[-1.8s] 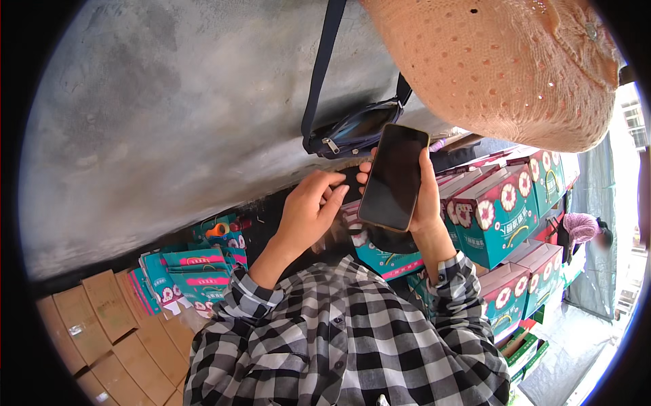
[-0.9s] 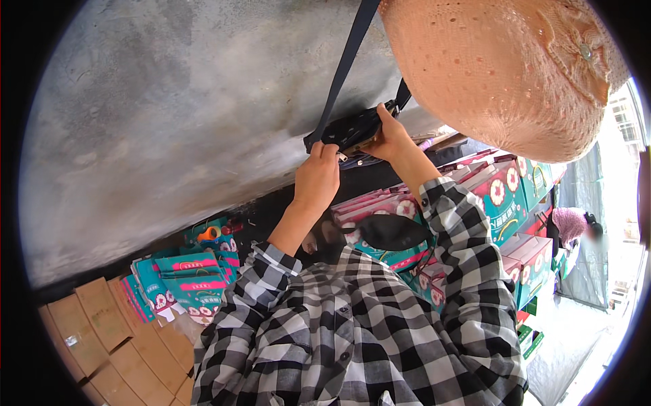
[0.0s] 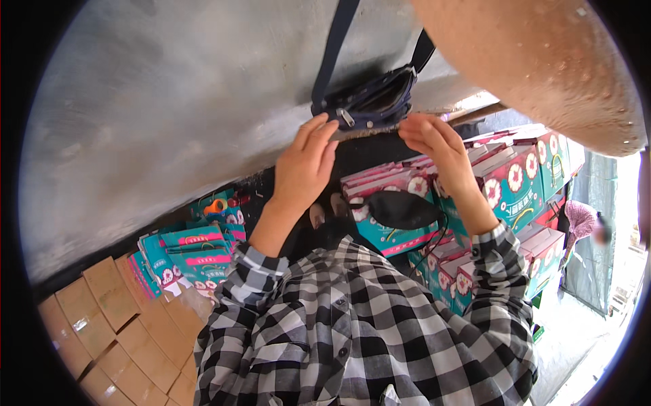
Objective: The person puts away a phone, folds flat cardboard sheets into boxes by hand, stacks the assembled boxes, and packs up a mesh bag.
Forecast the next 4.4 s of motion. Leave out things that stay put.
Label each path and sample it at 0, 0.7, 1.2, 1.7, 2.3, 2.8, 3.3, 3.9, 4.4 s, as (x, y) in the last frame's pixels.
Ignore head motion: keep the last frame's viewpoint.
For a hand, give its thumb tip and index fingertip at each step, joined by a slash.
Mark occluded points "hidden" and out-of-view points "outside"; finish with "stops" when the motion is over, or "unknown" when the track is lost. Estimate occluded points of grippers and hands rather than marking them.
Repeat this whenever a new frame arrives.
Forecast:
black mesh waist bag: (403, 210) (403, 210) (403, 210) (376, 195) (368, 212) (325, 254) (310, 255) (306, 255) (319, 245)
left hand: (333, 145)/(333, 125) (322, 234)/(322, 227) (334, 202)/(332, 186) (347, 188)/(343, 183) (356, 202)/(355, 210) (310, 248)/(311, 258) (289, 272)/(292, 279) (300, 271)/(305, 279) (304, 265)/(308, 273)
right hand: (427, 122)/(411, 116) (437, 226)/(440, 221) (438, 210)/(449, 197) (437, 203)/(442, 196) (450, 219)/(451, 215) (425, 248)/(426, 243) (393, 254)/(391, 249) (384, 247)/(383, 242) (375, 234)/(372, 230)

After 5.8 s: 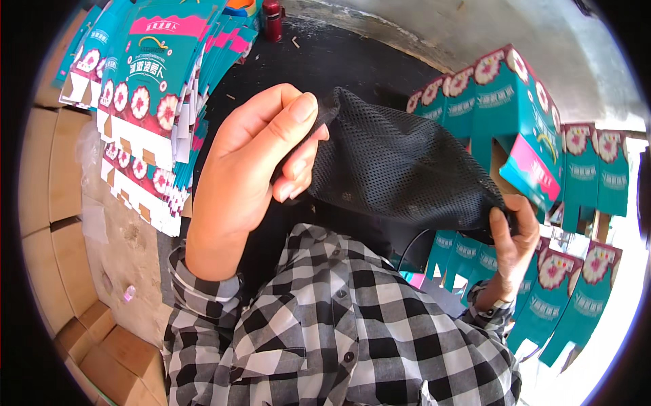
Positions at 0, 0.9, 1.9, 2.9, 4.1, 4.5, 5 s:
black mesh waist bag: (399, 165) (376, 209) (378, 211) (371, 215) (396, 217) (400, 212) (385, 203)
left hand: (304, 95)/(313, 134) (299, 146)/(293, 166) (307, 144)/(287, 129) (358, 78)/(359, 65) (376, 85)/(385, 70) (402, 113)/(418, 98) (405, 279)/(398, 256)
right hand: (493, 210)/(497, 206) (424, 255)/(430, 244) (431, 253)/(430, 221) (419, 271)/(407, 235) (421, 200)/(425, 185) (357, 157)/(352, 113) (336, 159)/(337, 143)

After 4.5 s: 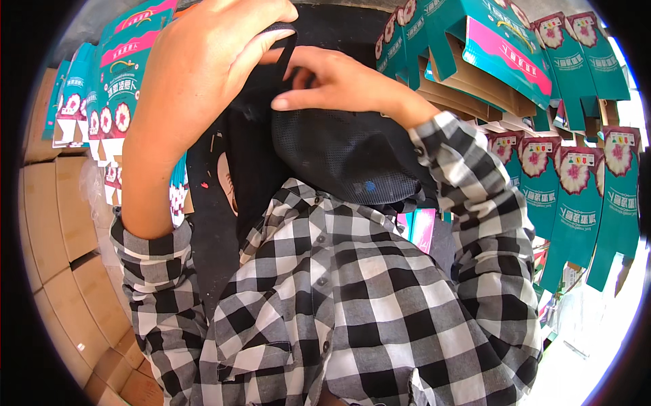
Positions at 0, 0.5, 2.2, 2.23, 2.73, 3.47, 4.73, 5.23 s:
black mesh waist bag: (344, 150) (345, 152) (313, 159) (312, 161) (379, 179) (439, 205) (421, 217) (423, 222)
left hand: (273, 35)/(285, 14) (403, 235)/(392, 212) (403, 234)/(404, 218) (405, 238)/(406, 220) (419, 276)/(432, 239) (458, 278)/(463, 267) (420, 285)/(429, 290) (397, 194)/(397, 189)
right hand: (281, 108)/(271, 69) (260, 117)/(265, 104) (261, 80)/(263, 108) (261, 85)/(266, 114) (403, 152)/(400, 177) (473, 188)/(459, 201) (435, 195)/(445, 181) unknown

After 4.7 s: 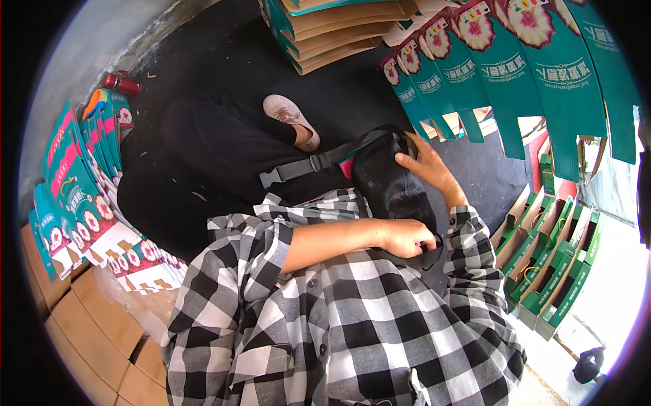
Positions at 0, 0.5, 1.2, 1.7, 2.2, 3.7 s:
black mesh waist bag: (393, 183) (400, 184) (394, 188) (381, 144) (379, 148) (380, 180)
left hand: (419, 254)/(432, 254) (359, 168)/(358, 162) (348, 176)/(358, 159) (329, 129)/(335, 116) (351, 125)/(346, 117) (332, 156)/(328, 140)

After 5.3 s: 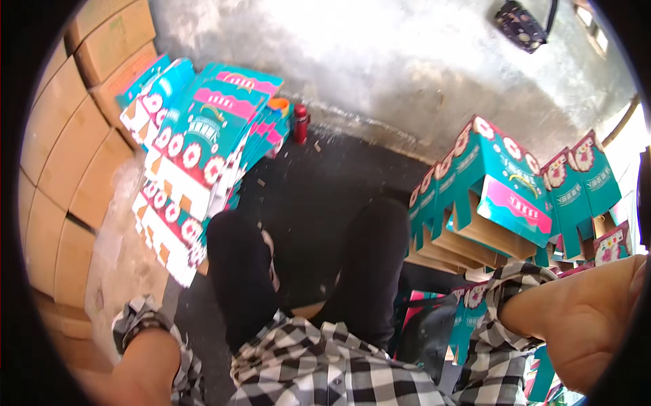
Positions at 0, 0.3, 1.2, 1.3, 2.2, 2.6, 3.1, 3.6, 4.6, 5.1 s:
teal and pink cardboard gift box: (203, 129) (203, 129) (203, 129) (203, 129) (213, 130) (200, 114) (246, 73) (321, 143) (319, 173) (359, 193)

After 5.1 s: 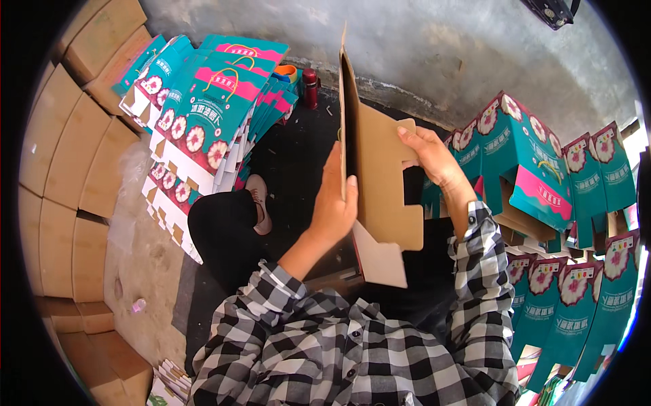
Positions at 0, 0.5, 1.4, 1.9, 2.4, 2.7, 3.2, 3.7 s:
teal and pink cardboard gift box: (371, 173) (366, 170) (375, 182) (373, 177) (367, 179) (338, 172) (318, 166) (320, 166)
left hand: (354, 182)/(340, 149) (319, 230)/(341, 201) (356, 252)/(365, 213) (368, 251)/(367, 230) (387, 239)/(381, 210) (319, 225)/(327, 209) (292, 192)/(275, 168) (306, 203)/(298, 184)
right hand: (400, 127)/(388, 133) (406, 111)/(404, 120) (394, 107)/(400, 108) (388, 131)/(394, 129) (390, 136)/(395, 134) (384, 151)/(385, 153) (369, 164)/(368, 134) (364, 177)/(359, 159)

